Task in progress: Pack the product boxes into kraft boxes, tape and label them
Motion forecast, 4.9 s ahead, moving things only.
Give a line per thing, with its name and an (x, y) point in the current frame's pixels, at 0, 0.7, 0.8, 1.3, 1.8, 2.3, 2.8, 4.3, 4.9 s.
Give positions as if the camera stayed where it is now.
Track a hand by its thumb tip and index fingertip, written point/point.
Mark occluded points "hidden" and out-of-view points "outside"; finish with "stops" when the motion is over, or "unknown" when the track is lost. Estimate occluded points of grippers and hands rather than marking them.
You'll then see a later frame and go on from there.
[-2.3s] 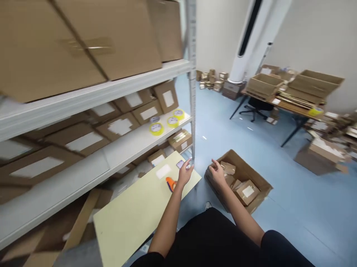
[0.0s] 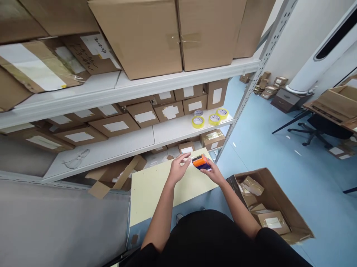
orange and blue tape dispenser: hidden (179, 166) (177, 168) (177, 158) (181, 135) (176, 131) (181, 130) stops
left hand: (190, 158)/(191, 154) (157, 159)/(163, 161) (151, 159)/(158, 160) (148, 166)/(139, 153) (151, 160)/(151, 152) (155, 166)/(154, 159) (152, 182)/(148, 174) outside outside

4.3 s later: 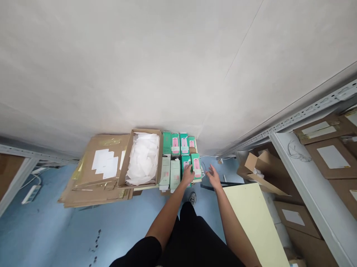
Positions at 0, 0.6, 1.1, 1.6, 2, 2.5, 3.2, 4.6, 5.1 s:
green and pink product box: (196, 166) (198, 165) (209, 169) (244, 197) (281, 243) (276, 240) (271, 237) stops
left hand: (197, 172)/(195, 164) (195, 171)/(196, 165) (204, 175)/(206, 165) (235, 200)/(239, 189) (270, 237)/(276, 225) (267, 247)/(272, 230) (269, 228)/(272, 219) (261, 233)/(274, 235) (260, 233)/(272, 235)
right hand: (206, 171)/(208, 164) (199, 171)/(199, 166) (210, 177)/(212, 169) (241, 206)/(246, 197) (273, 251)/(283, 245) (268, 245)/(274, 242) (264, 236)/(273, 243) (259, 231)/(266, 232) (260, 232)/(267, 235)

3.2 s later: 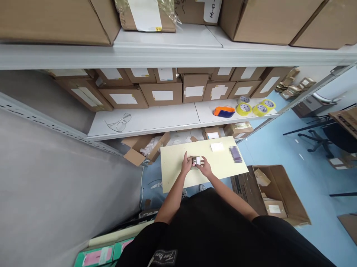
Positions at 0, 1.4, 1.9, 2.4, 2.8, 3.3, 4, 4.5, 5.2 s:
green and pink product box: (196, 161) (196, 161) (196, 164) (196, 163) (196, 168) stops
pink bottle: hidden (195, 161) (196, 162) (203, 148) (202, 154) (196, 152) (199, 153) stops
left hand: (191, 160)/(187, 152) (195, 169)/(195, 157) (195, 170)/(196, 159) (196, 171)/(193, 156) (205, 156)/(199, 141) (195, 145)/(196, 142) (204, 151)/(197, 137) stops
right hand: (197, 165)/(201, 157) (195, 165)/(196, 159) (195, 168)/(197, 161) (209, 141)/(213, 138) (203, 141)/(209, 142) (195, 167)/(199, 148) (196, 167)/(207, 148) (197, 166)/(210, 147) (196, 165)/(207, 149)

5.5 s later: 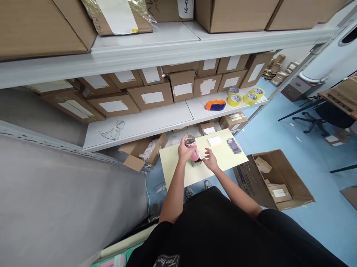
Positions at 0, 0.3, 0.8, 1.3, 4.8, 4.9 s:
green and pink product box: (196, 162) (196, 162) (197, 160) (195, 160) (166, 152) (167, 151)
pink bottle: (192, 149) (194, 152) (197, 159) (195, 157) hidden hidden
left hand: (194, 147)/(187, 136) (195, 152)/(190, 143) (199, 163)/(197, 156) (190, 154)/(192, 155) (164, 151)/(158, 148) (165, 150)/(156, 148)
right hand: (202, 159)/(204, 148) (200, 158)/(201, 159) (202, 156)/(203, 162) (199, 160)/(198, 156) (182, 152)/(183, 148) (198, 147)/(197, 142)

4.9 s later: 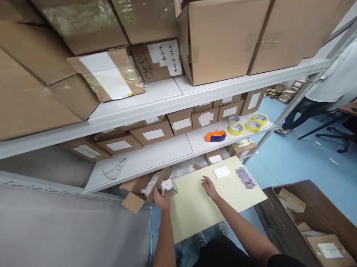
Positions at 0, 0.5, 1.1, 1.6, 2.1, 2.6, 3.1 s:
orange and blue tape dispenser: (216, 136) (215, 136) (210, 148) (229, 189) (239, 192) (247, 201) (247, 201)
left hand: (166, 188)/(157, 185) (214, 174)/(207, 165) (202, 183)/(197, 178) (203, 193)/(200, 188) (206, 206)/(202, 200) outside/(179, 252) outside
right hand: (202, 183)/(202, 177) (220, 141)/(218, 131) (215, 154)/(211, 151) (237, 194)/(230, 193) (241, 196)/(237, 190) (213, 226)/(207, 211) outside

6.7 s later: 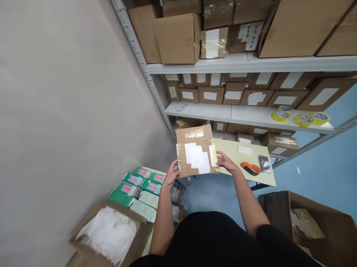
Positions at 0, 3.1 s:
foldable kraft box with white label patches: (197, 151) (227, 146)
left hand: (182, 172)/(179, 160) (218, 151)/(215, 151)

